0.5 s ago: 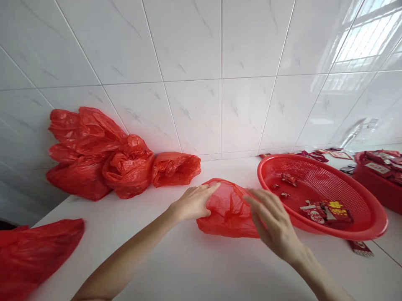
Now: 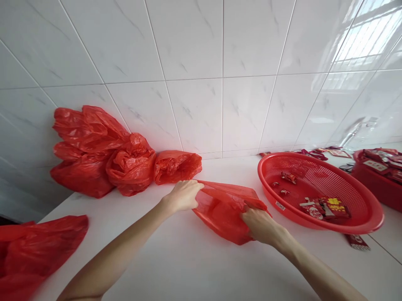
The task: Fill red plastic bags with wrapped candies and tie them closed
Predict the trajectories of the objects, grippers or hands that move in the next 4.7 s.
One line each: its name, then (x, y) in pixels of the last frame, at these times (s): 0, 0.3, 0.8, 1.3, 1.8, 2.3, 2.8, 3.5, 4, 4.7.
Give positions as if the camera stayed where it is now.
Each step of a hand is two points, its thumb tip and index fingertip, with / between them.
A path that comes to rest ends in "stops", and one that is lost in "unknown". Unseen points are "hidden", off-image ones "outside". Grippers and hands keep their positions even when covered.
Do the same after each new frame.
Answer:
left hand: (190, 201)/(203, 194) (187, 179)/(198, 178) (216, 205)/(216, 205) (202, 221)/(200, 219) (209, 225)/(205, 215) (215, 203)/(216, 210) (202, 220)/(212, 200) (215, 226)/(219, 203) (216, 222)/(218, 203) (214, 225)/(218, 206)
right hand: (254, 227)/(249, 230) (257, 229)/(253, 231) (242, 224)/(250, 227) (244, 225)/(248, 224) (260, 224)/(248, 211) (249, 207)/(247, 219) (253, 228)/(238, 200) (254, 229)/(241, 206) (253, 226)/(250, 214) (255, 224)/(249, 213)

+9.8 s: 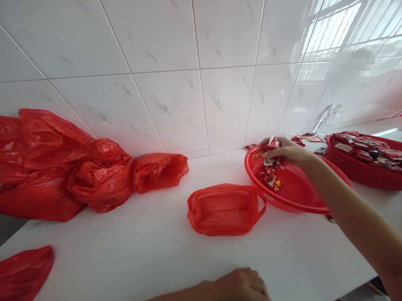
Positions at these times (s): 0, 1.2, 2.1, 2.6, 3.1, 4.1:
red and white candy packet: (273, 145) (229, 199) (226, 197) (223, 204) (223, 205) (223, 207)
handful of dark red wrapped candies: (266, 152) (222, 216) (218, 219) stops
left hand: outside (221, 210)/(223, 201) (222, 198)/(222, 208) (225, 202)/(223, 209) (225, 202)/(221, 209) (227, 206)/(228, 209)
right hand: (263, 155)/(260, 150) (228, 205)/(225, 197) (231, 199)/(228, 206) (227, 208)/(228, 214) (227, 211)/(229, 216) (225, 212)/(226, 210)

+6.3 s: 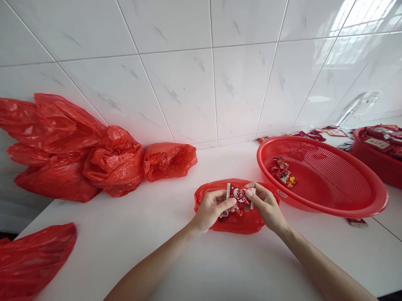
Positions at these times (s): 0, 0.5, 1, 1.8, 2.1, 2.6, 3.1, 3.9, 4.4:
red and white candy packet: (241, 196) (243, 204) (243, 201) (240, 186) (238, 202) (230, 209) (236, 205) stops
left hand: (240, 199)/(242, 199) (238, 195)/(239, 201) (236, 195)/(237, 201) (230, 193)/(231, 196) (227, 213)/(223, 212) (223, 201)/(228, 197) (237, 220)/(239, 225) stops
right hand: (246, 190)/(245, 195) (238, 204)/(237, 206) (239, 213)/(237, 199) (246, 190)/(245, 202) (243, 198)/(248, 207) (233, 212)/(227, 202) (273, 165)/(265, 162) (275, 157)/(279, 161) (269, 160)/(274, 162)

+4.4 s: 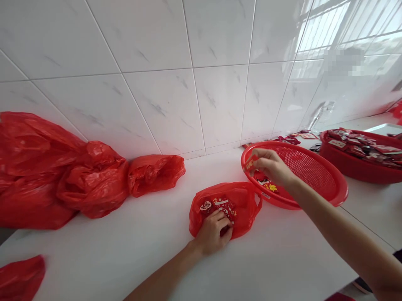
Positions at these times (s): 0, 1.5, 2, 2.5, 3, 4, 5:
small red candy with gold print: (249, 165) (224, 209) (226, 210) (227, 208) (228, 207) (227, 209) (229, 211)
left hand: (230, 228)/(231, 233) (221, 206)/(222, 214) (223, 207)/(220, 215) (224, 207)/(222, 214) (224, 211)/(223, 208) (223, 209)/(220, 204) (226, 210)/(224, 227)
right hand: (249, 165)/(254, 167) (226, 210)/(231, 216) (227, 210)/(232, 216) (228, 209)/(231, 211) (229, 212)/(230, 204) (229, 211)/(233, 226) (230, 211)/(236, 228)

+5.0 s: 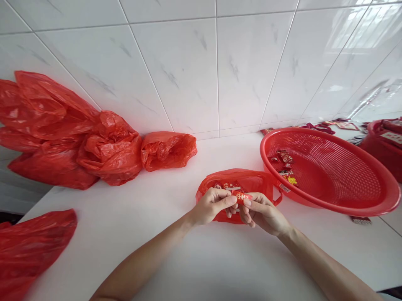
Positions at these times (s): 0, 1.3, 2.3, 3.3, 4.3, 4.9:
left hand: (240, 198)/(235, 213) (239, 200)/(239, 218) (240, 208)/(240, 218) (239, 205)/(230, 214) (237, 197)/(239, 210) (240, 204)/(231, 214)

